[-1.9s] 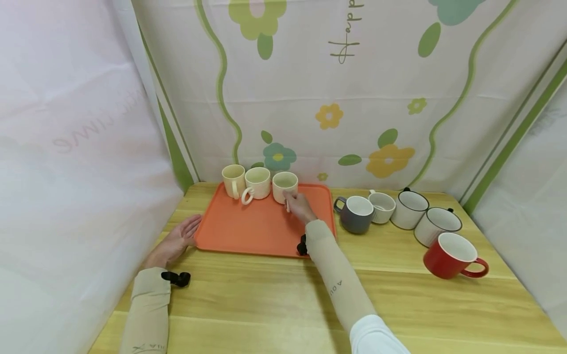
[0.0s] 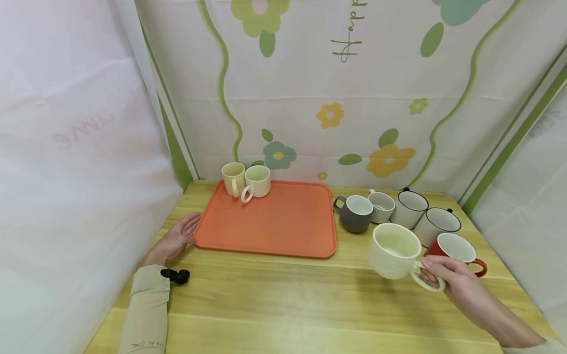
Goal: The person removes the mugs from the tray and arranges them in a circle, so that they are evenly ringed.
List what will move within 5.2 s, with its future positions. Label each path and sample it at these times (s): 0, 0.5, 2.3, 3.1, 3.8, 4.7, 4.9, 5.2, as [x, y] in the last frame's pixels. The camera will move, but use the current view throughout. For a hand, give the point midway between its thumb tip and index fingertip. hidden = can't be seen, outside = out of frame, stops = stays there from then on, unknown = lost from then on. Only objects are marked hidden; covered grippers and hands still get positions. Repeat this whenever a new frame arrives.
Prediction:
cream mug with large loop handle: [395, 252] hidden [435, 276] stops

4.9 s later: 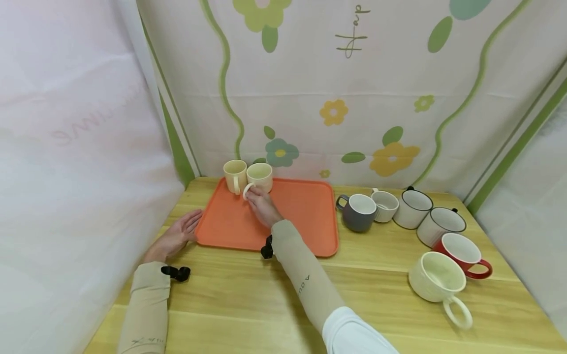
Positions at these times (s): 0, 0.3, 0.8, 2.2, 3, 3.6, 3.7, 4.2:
cream mug with large loop handle: [260, 178] [259, 180] [256, 196] [363, 224] [389, 253] [396, 261] stops
right hand: [246, 188] [251, 194] [263, 200] [369, 246] [389, 276] stops

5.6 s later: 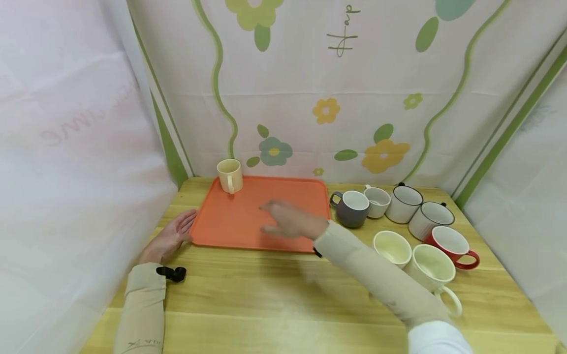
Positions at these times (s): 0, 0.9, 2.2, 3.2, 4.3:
tall pale yellow mug: [230, 175] [230, 175] [253, 215] [346, 224] hidden
right hand: [258, 219] [228, 188] [253, 212] [335, 231] unknown

